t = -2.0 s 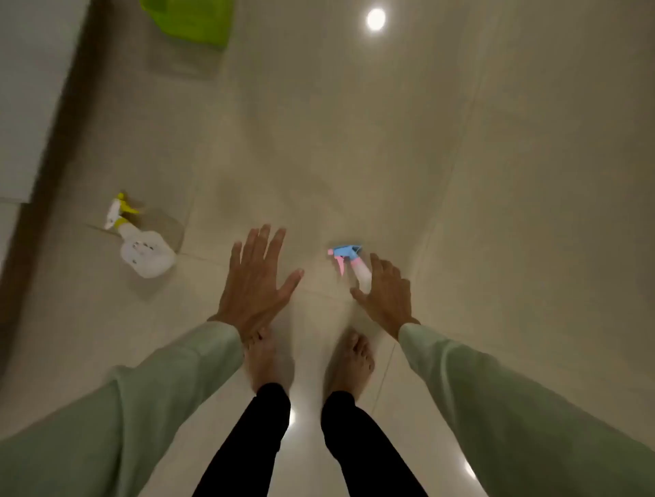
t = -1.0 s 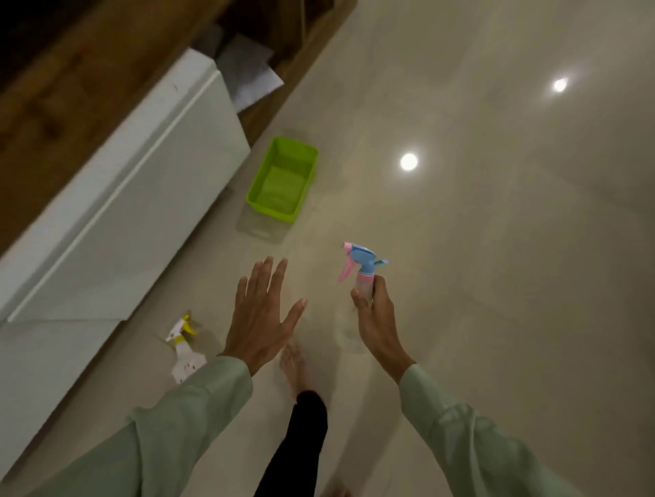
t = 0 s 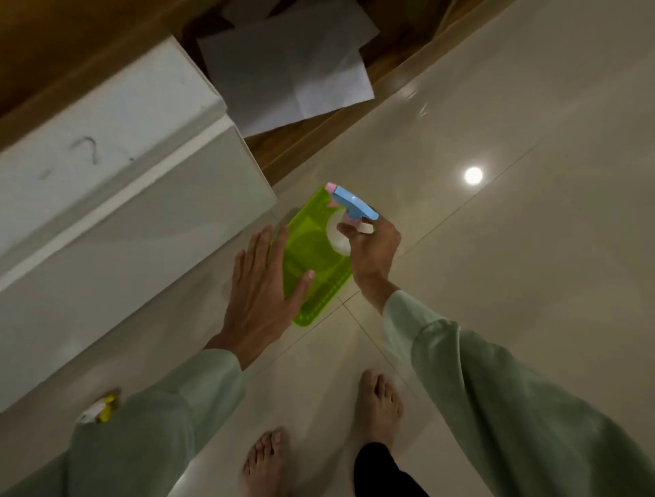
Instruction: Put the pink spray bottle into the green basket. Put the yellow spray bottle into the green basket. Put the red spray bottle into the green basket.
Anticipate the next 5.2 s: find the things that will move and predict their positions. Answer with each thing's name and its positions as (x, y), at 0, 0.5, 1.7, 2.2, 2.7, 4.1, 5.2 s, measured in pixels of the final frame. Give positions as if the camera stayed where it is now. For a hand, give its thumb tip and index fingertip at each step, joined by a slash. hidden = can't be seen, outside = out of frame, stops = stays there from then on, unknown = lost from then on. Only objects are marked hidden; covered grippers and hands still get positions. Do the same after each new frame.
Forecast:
spray bottle with pink and blue trigger: (346, 223) (329, 218) stops
spray bottle with yellow trigger: (98, 413) (98, 413) (98, 413) (98, 413) (122, 460) (282, 274) (273, 276)
left hand: (310, 270)/(283, 230) (303, 264)/(277, 229) outside outside outside (199, 342)/(181, 297) outside
right hand: (338, 227)/(347, 212) (323, 228)/(337, 210) outside/(101, 482) outside/(61, 484) (64, 490)/(90, 467) (283, 292)/(278, 267) (127, 428)/(171, 304)

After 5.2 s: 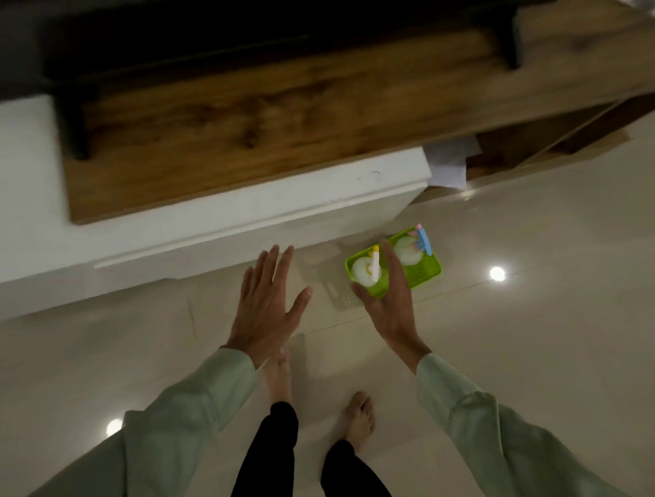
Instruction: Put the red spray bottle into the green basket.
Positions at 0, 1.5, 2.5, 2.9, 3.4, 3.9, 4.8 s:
spray bottle with red collar: hidden outside outside outside (240, 380) (424, 281) (409, 271)
left hand: (308, 286)/(288, 246) outside outside outside (216, 432)/(231, 329) (406, 320)/(405, 258) (386, 279)/(365, 261)
right hand: (354, 286)/(383, 247) outside outside outside (245, 379)/(277, 372) (432, 277)/(450, 273) (408, 276)/(410, 268)

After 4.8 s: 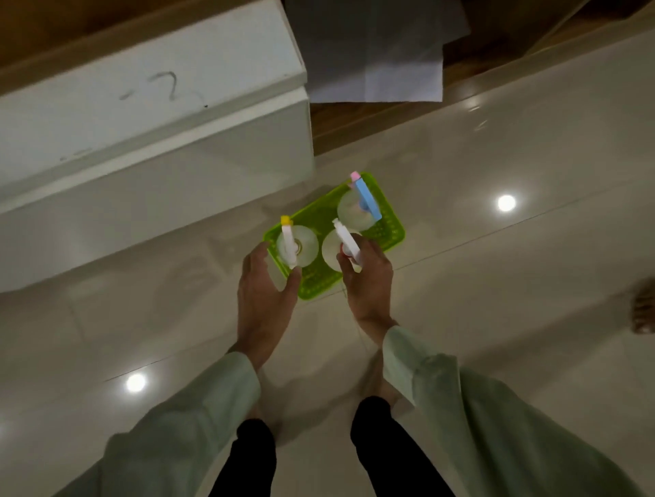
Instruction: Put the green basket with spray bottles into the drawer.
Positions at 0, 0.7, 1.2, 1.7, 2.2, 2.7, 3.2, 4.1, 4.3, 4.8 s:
spray bottle with pink and blue trigger: (358, 208) (358, 208) (356, 206) (358, 206) (358, 206) (358, 206) (358, 206) (278, 292) (23, 369) hidden
spray bottle with yellow trigger: (296, 245) (299, 242) (296, 244) (296, 244) (295, 245) (295, 245) (295, 245) (67, 378) outside hidden
spray bottle with red collar: (343, 249) (339, 247) (339, 247) (339, 247) (339, 248) (341, 248) (341, 248) (209, 404) outside hidden
green plastic basket: (333, 236) (333, 236) (333, 236) (333, 236) (333, 236) (333, 236) (330, 238) (220, 344) (13, 417) outside
left hand: (299, 269)/(267, 242) (293, 231)/(285, 238) (291, 228)/(280, 237) (293, 228)/(273, 238) (273, 237)/(271, 253) (253, 269)/(246, 261) (292, 275)/(269, 245) outside outside unknown
right hand: (342, 256)/(345, 244) (368, 207)/(391, 190) (363, 201)/(369, 205) (364, 203)/(381, 189) (342, 246)/(344, 238) (402, 219)/(412, 210) (392, 225)/(377, 205) (372, 389)/(318, 326) outside/(26, 466) unknown

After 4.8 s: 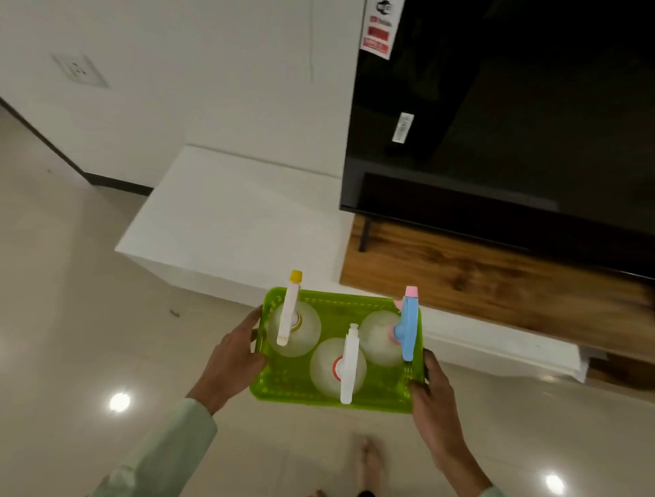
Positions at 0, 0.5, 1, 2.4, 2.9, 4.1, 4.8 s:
spray bottle with pink and blue trigger: (389, 335) (294, 251) (255, 225) stops
spray bottle with yellow trigger: (293, 325) (220, 245) (197, 213) (202, 204) stops
spray bottle with red collar: (340, 367) (250, 269) (213, 234) (214, 228) stops
green plastic basket: (340, 350) (253, 261) (222, 231) (226, 226) stops
white drawer: (220, 289) (220, 289) (220, 289) (220, 289) (233, 290) (198, 323) (197, 334)
left hand: (261, 367)/(270, 303) (180, 264)/(196, 223) (155, 218)/(175, 193) (188, 291)/(204, 300) (185, 289)/(208, 297) (150, 361)/(161, 346) (148, 263)/(139, 240)
right hand: (412, 387)/(402, 351) (309, 287)/(302, 257) (257, 254)/(256, 236) (284, 305)/(272, 306) (282, 313)/(268, 311) (206, 382)/(204, 355) (223, 283)/(242, 268)

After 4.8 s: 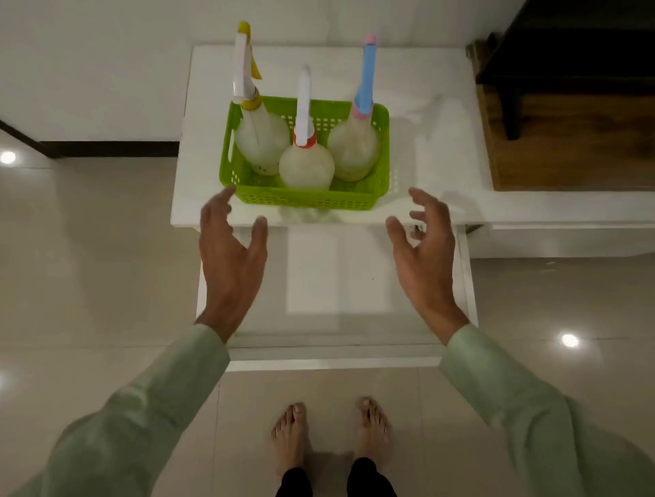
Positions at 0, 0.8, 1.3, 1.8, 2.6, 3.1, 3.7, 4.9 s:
spray bottle with pink and blue trigger: (355, 138) (372, 169) (391, 282) (374, 286) (364, 290) (365, 287) (365, 287) hidden
spray bottle with yellow trigger: (260, 129) (274, 170) (294, 282) (302, 284) (302, 288) (303, 287) (303, 287) hidden
spray bottle with red collar: (306, 157) (324, 196) (344, 318) (339, 310) (333, 313) (335, 310) (335, 310) hidden
green plastic basket: (305, 155) (323, 189) (343, 303) (338, 299) (333, 303) (335, 301) (335, 301) hidden
white drawer: (333, 302) (333, 302) (333, 302) (333, 302) (333, 302) (333, 302) (333, 297) (330, 236)
left hand: (262, 221)/(232, 190) (241, 208)/(244, 179) (269, 325)/(268, 304) (281, 319)/(280, 302) (287, 320)/(279, 302) (264, 371)/(266, 359) (254, 339)/(274, 340) (239, 211)/(273, 225)
right hand: (391, 222)/(411, 193) (400, 201)/(385, 173) (422, 323)/(411, 283) (398, 310)/(391, 286) (382, 305)/(392, 289) (429, 373)/(442, 369) (423, 334)/(397, 331) (424, 212)/(404, 228)

